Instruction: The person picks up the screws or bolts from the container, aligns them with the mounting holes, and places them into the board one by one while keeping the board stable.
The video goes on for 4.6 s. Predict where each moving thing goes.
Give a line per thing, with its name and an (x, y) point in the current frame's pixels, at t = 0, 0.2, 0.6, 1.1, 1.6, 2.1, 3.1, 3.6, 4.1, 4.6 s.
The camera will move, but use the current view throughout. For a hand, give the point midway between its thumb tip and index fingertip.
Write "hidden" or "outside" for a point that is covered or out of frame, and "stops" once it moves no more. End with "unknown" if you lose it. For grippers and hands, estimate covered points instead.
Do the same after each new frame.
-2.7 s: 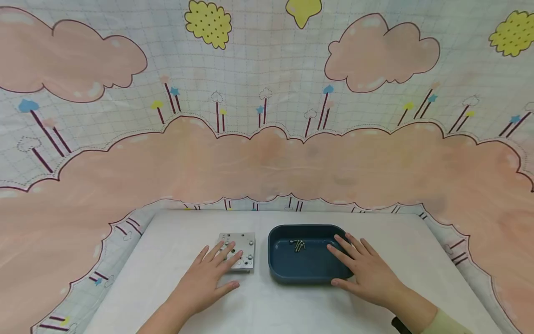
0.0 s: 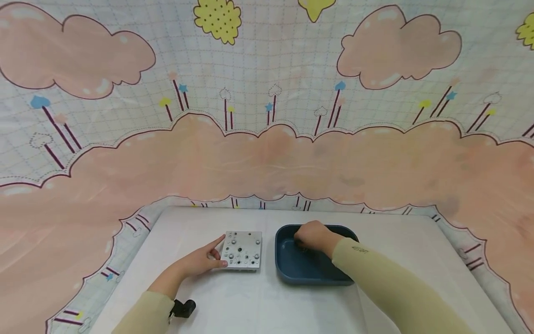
small metal screw: hidden hidden hidden (302, 238) (303, 231) (288, 233) (241, 241) (240, 244) (241, 248) (241, 249)
right hand: (295, 245) (295, 245) (292, 246) (296, 240) (296, 233) (282, 233) (235, 241) (234, 245) (235, 249) (234, 244)

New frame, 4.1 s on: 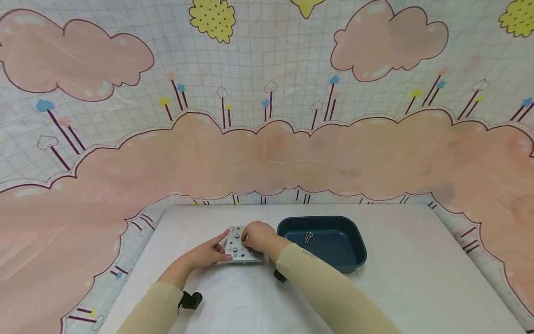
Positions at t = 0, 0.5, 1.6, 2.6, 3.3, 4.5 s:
right hand: (237, 244) (237, 239) (305, 232) (298, 243) (297, 243) (297, 230)

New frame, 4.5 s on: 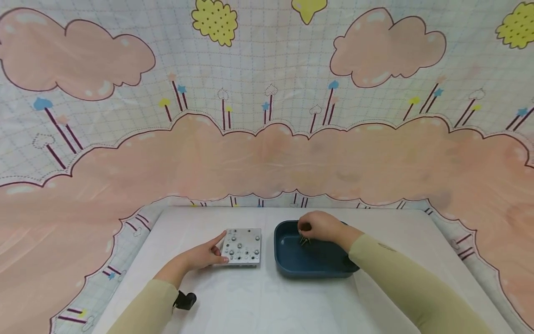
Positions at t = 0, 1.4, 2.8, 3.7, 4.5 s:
small metal screw: (300, 232) (255, 226) (234, 230) stops
right hand: (295, 233) (249, 224) (229, 228) (231, 222) (293, 234)

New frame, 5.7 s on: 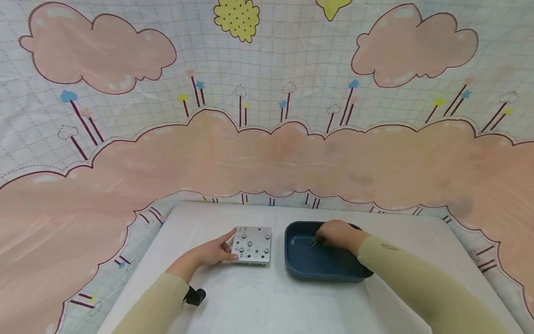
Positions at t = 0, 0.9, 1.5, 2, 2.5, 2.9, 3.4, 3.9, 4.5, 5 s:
small metal screw: hidden hidden hidden hidden hidden hidden (314, 238) (296, 224) (267, 225) (260, 227)
right hand: (316, 244) (317, 245) (315, 248) (314, 249) (313, 249) (312, 247) (308, 240) (290, 224) (261, 224) (254, 224)

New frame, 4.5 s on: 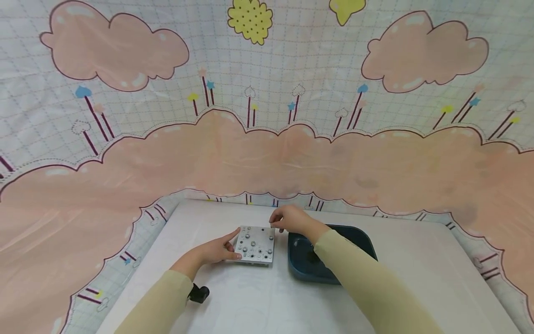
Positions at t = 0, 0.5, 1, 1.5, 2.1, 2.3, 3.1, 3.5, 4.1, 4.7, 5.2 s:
right hand: (265, 225) (258, 225) (257, 229) (258, 226) (285, 226) (302, 231) (315, 246) (315, 247) (312, 249) (310, 249) (311, 254)

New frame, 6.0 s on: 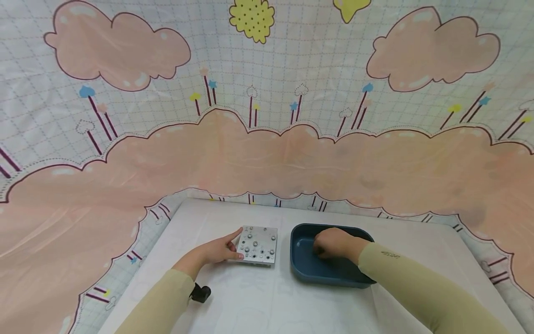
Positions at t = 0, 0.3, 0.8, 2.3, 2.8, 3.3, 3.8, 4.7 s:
small metal screw: hidden (318, 249) (313, 241) (247, 228) stops
right hand: (313, 255) (313, 252) (308, 242) (241, 226) (239, 228) (240, 228) (240, 231) (269, 221)

